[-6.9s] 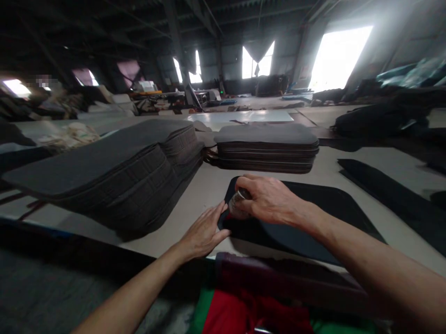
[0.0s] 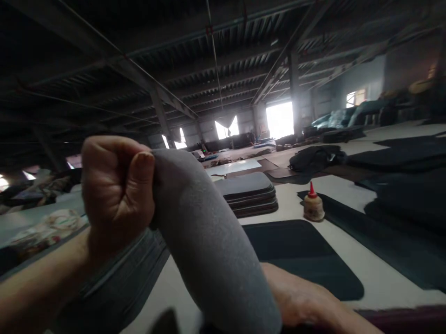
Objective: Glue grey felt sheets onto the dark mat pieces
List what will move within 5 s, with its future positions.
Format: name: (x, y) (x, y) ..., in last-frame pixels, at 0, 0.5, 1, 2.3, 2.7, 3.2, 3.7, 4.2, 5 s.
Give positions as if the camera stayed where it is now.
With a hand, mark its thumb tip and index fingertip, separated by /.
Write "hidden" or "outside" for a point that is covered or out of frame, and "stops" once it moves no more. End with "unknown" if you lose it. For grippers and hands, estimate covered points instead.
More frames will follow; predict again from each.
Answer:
grey felt sheet: (213, 241) (192, 258) (265, 279) (254, 280) (258, 283) (245, 234) (260, 258) stops
right hand: (252, 304)/(225, 279) (254, 279)/(239, 268) (333, 265)/(294, 282) (286, 248)/(288, 243) (288, 247)/(287, 242) unknown

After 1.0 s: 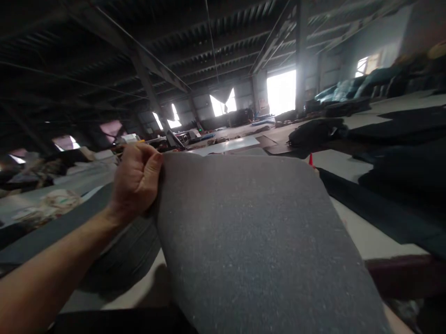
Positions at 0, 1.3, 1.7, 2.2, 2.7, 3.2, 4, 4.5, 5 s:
grey felt sheet: (261, 241) (250, 244) (254, 246) (242, 206) (256, 226) (253, 227) (254, 227) (265, 227) (268, 227)
left hand: (162, 156)/(157, 157) (184, 253)/(172, 245) (180, 276)/(171, 283) (180, 201)/(172, 196) (210, 223)/(207, 214) unknown
right hand: (327, 228)/(287, 244) (282, 216)/(283, 213) (284, 216)/(283, 212) unknown

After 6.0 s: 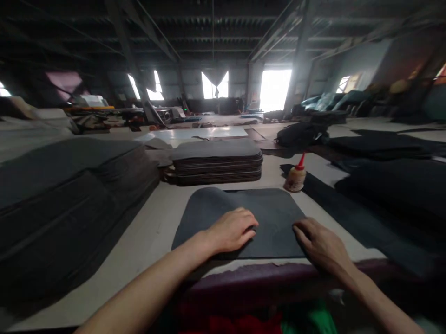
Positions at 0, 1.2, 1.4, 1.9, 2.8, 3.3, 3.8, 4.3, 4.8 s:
left hand: (255, 234)/(258, 230) (263, 233)/(260, 212) stops
right hand: (296, 228)/(294, 229) (285, 202)/(287, 207) (284, 199)/(283, 203) (287, 191)/(285, 194) (290, 191)/(289, 191) (270, 207)/(275, 195) (250, 209)/(255, 195) (259, 205)/(265, 195) (262, 202)/(266, 195)

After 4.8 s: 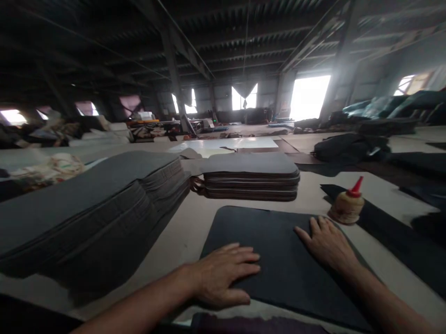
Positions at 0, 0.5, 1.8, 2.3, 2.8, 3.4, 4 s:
left hand: (249, 283)/(260, 252) (244, 240)/(248, 224) (287, 252)/(284, 247) (287, 251)/(283, 252) (284, 248)/(287, 245) (285, 250)/(287, 248) (287, 247)/(285, 242)
right hand: (299, 230)/(304, 221) (298, 231)/(306, 221) (240, 208)/(239, 210) (240, 208)/(238, 211) (241, 207)/(239, 209) (238, 204)/(239, 208) (251, 192)/(252, 192)

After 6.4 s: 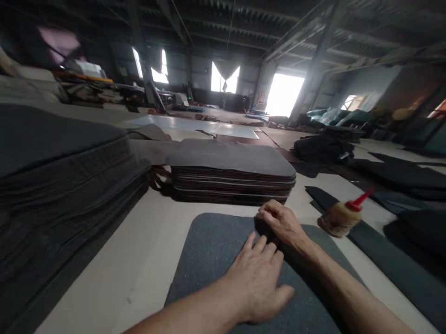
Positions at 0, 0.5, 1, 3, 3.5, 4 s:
grey felt sheet: (258, 271) (258, 271) (258, 271) (258, 271) (272, 282) hidden
left hand: (300, 293)/(285, 256) (298, 291)/(288, 251) (297, 290)/(286, 260) (215, 272)/(217, 248) outside/(235, 316) unknown
right hand: (261, 211)/(261, 217) (247, 226)/(237, 224) (240, 233)/(229, 233) (308, 264)/(305, 238) outside/(348, 306) unknown

